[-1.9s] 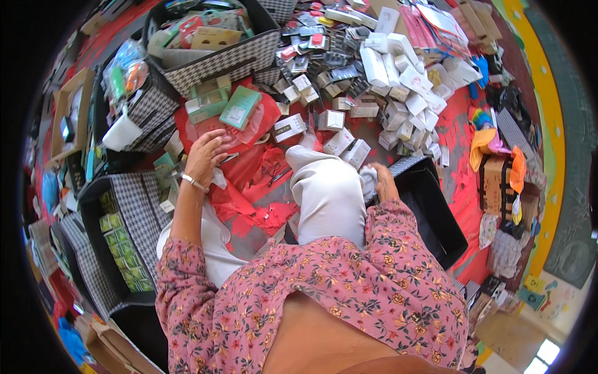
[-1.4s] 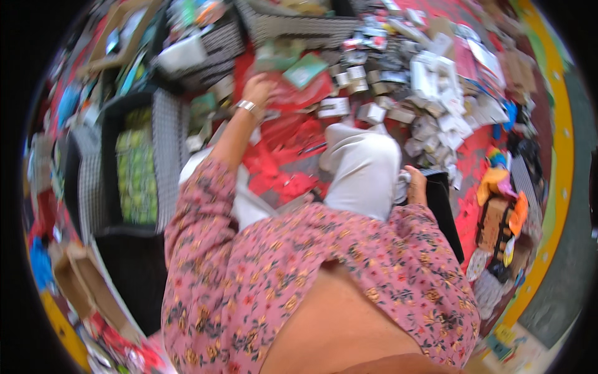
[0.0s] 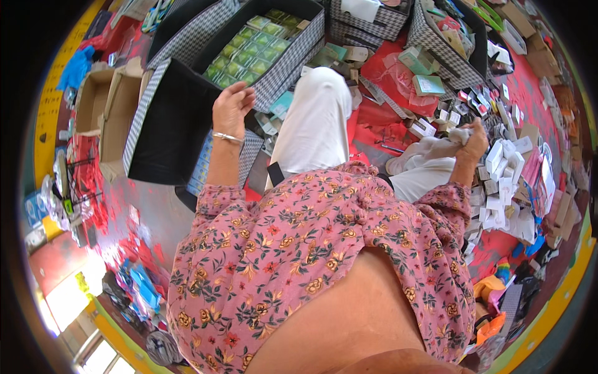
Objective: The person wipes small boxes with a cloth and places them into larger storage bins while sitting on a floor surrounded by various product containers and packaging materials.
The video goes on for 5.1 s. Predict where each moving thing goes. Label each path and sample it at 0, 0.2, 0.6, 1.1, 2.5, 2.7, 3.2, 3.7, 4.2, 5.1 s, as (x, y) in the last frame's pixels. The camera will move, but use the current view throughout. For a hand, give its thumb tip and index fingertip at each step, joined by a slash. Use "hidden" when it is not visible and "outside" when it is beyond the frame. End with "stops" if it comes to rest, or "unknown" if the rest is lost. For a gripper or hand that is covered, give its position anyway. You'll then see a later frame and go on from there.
grey-white wiping cloth: (445, 144) (431, 147) (438, 151) (460, 162) (462, 164) (466, 161) (434, 156) (429, 167) (439, 184) (443, 210)
large white carton with open flap: (495, 156) (495, 156) (495, 156) (495, 156) (495, 156) (496, 151) (469, 134) (456, 129) stops
left hand: (241, 92)/(243, 84) (235, 135)/(235, 129) (251, 150)/(251, 145) (251, 123)/(251, 118) (370, 133)/(378, 123) (368, 138)/(375, 130) (373, 142)/(381, 134) (375, 141)/(383, 133) (371, 142)/(377, 134) (374, 140)/(381, 130)
right hand: (478, 119)/(471, 125) (459, 117)/(456, 120) (467, 119)/(463, 123) (496, 145)/(490, 147) (487, 166)/(482, 170) (490, 162)/(487, 162) (454, 148)/(452, 149) (445, 150)/(440, 152) (462, 175)/(456, 180) (450, 195)/(450, 205)

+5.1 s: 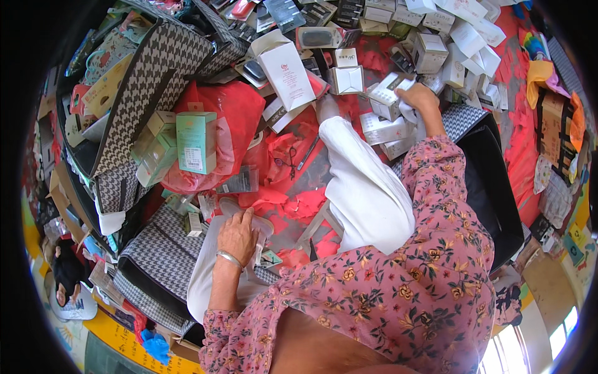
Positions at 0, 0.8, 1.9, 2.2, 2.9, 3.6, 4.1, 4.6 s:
grey-white wiping cloth: (408, 112) (375, 71) (316, 181) (395, 68) (383, 66) (339, 94) (379, 77) (371, 96)
small green and white box: hidden (353, 57) (249, 232) (247, 226) (254, 225) (242, 221) (249, 222) (247, 223)
small green and white box: hidden hidden hidden (401, 30) (375, 45) (280, 126) (311, 170) (311, 170)
small green and white box: hidden hidden hidden hidden (364, 45) (364, 45) (358, 52) (349, 59)
left hand: (256, 231)/(250, 209) (257, 228)/(252, 206) (223, 224)/(247, 185) (218, 212)/(246, 182) (231, 212)/(255, 183) (218, 206)/(240, 183) (224, 205)/(245, 183) (225, 209)/(247, 186)
right hand: (397, 91)/(412, 93) (358, 60)/(365, 55) (282, 208)/(238, 189) (396, 35)/(412, 36) (375, 49)/(385, 41) (321, 66)/(327, 56) (368, 60)/(363, 38) (352, 76)/(364, 54)

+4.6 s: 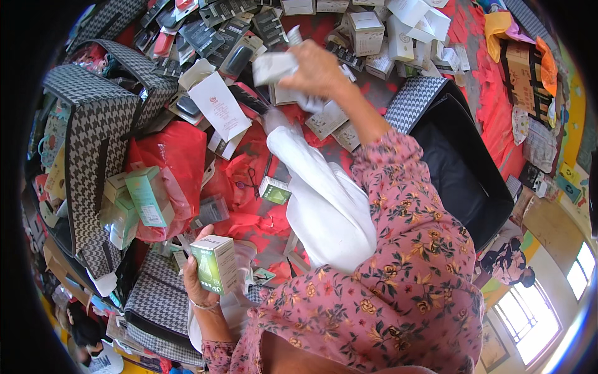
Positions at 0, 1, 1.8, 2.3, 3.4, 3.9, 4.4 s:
grey-white wiping cloth: (308, 100) (334, 42) (268, 112) (261, 102) (158, 175) (151, 162) (172, 139)
small green and white box: (214, 265) (220, 251) (211, 271) (176, 237) (187, 193) (162, 218) (156, 226)
small green and white box: (276, 68) (247, 157) stops
left hand: (189, 258)/(206, 228) (197, 241)/(215, 220) (180, 269)/(200, 232) (162, 252)/(173, 217) (153, 194)/(162, 178) (151, 231)/(158, 196) (144, 240)/(150, 210)
right hand: (282, 86)/(291, 58) (333, 20)/(352, 21) (240, 96)/(248, 60) (233, 103)/(239, 75) (138, 178)/(134, 164) (139, 159)/(132, 153) (136, 101)/(134, 104)

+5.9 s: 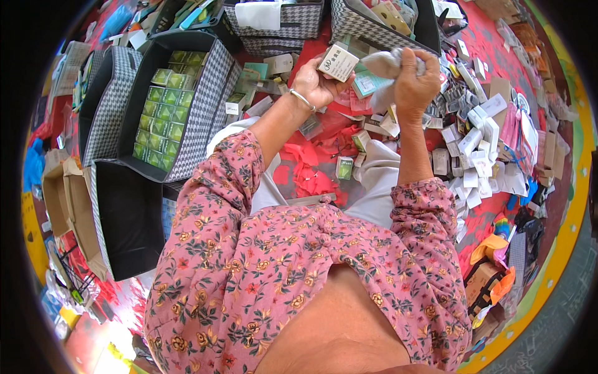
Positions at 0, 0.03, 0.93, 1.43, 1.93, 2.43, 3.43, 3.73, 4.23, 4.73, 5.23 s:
grey-white wiping cloth: (385, 71) (377, 66) (345, 66) (358, 68) (397, 71) (376, 76) (353, 69) (393, 61) (353, 109) stops
small green and white box: (338, 64) (338, 65) (338, 82) (339, 90) (361, 81) (358, 89) (337, 72) (348, 74) (326, 57) (270, 21) (197, 67)
left hand: (320, 57)/(339, 55) (322, 59)/(341, 57) (327, 49)/(352, 55) (333, 57)/(364, 70) (363, 98)/(357, 51) (362, 99)/(354, 48) (331, 49)/(356, 61) (330, 53)/(360, 64) (316, 46)/(320, 48) (269, 35)/(242, 18) (198, 67)/(190, 75)
right hand: (404, 52)/(408, 54) (389, 54)/(394, 55) (359, 59)/(365, 60) (368, 60)/(375, 57) (408, 52)/(410, 52) (390, 53)/(395, 49) (352, 63)/(368, 55) (400, 44)/(408, 48) (353, 65)/(357, 73) (355, 55)/(347, 55) (349, 68)/(346, 73)

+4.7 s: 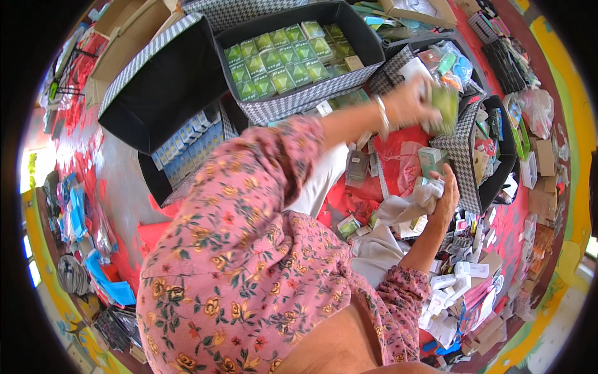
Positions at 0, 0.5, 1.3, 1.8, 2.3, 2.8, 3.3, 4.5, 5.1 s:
grey-white wiping cloth: (411, 206) (409, 202) (411, 207) (450, 243) (363, 215) (366, 232) (409, 215) (419, 192) (422, 195)
small green and white box: (441, 108) (336, 58) hidden hidden hidden hidden hidden hidden hidden
small green and white box: (377, 220) (377, 220) (377, 220) (377, 220) (389, 211) (404, 200) (426, 182) (436, 157) (441, 170)
left hand: (433, 115)/(428, 84) (338, 59)/(325, 56) (335, 74)/(344, 66) (413, 97)/(420, 91) (413, 150)/(415, 150) (413, 159)/(414, 161) (426, 136)/(428, 143) (428, 135)/(436, 148) (441, 158)/(439, 165)
right hand: (452, 174)/(443, 167) (435, 174)/(427, 174) (438, 184)/(431, 183) (471, 240)/(473, 235) (379, 205)/(380, 208) (363, 206)/(364, 206) (422, 192)/(420, 192) (451, 174)/(446, 172) (460, 187)/(458, 181)

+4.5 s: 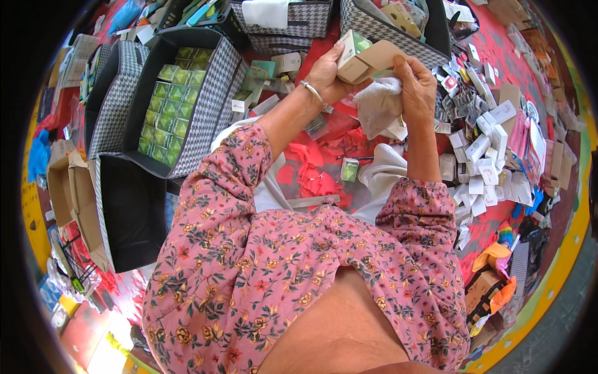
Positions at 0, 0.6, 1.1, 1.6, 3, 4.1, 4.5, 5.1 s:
grey-white wiping cloth: (378, 106) (387, 105) (382, 89) (376, 91) (374, 109) (374, 112) (379, 103) (358, 67)
small green and white box: (359, 58) (377, 66) (367, 69) (360, 64) (365, 60) (364, 51) (391, 58) (358, 90)
left hand: (339, 42)/(361, 45) (369, 52)/(378, 59) (363, 43)/(375, 61) (356, 47)/(371, 57) (360, 49)/(365, 53) (339, 34)/(368, 43) (361, 45)/(364, 47) (363, 61)/(375, 66)
right hand: (395, 60)/(390, 61) (419, 64)/(413, 59) (402, 66)/(400, 45) (391, 73)/(384, 49) (398, 60)/(396, 42) (375, 68)/(395, 43) (375, 71)/(400, 41) (375, 53)/(383, 49)

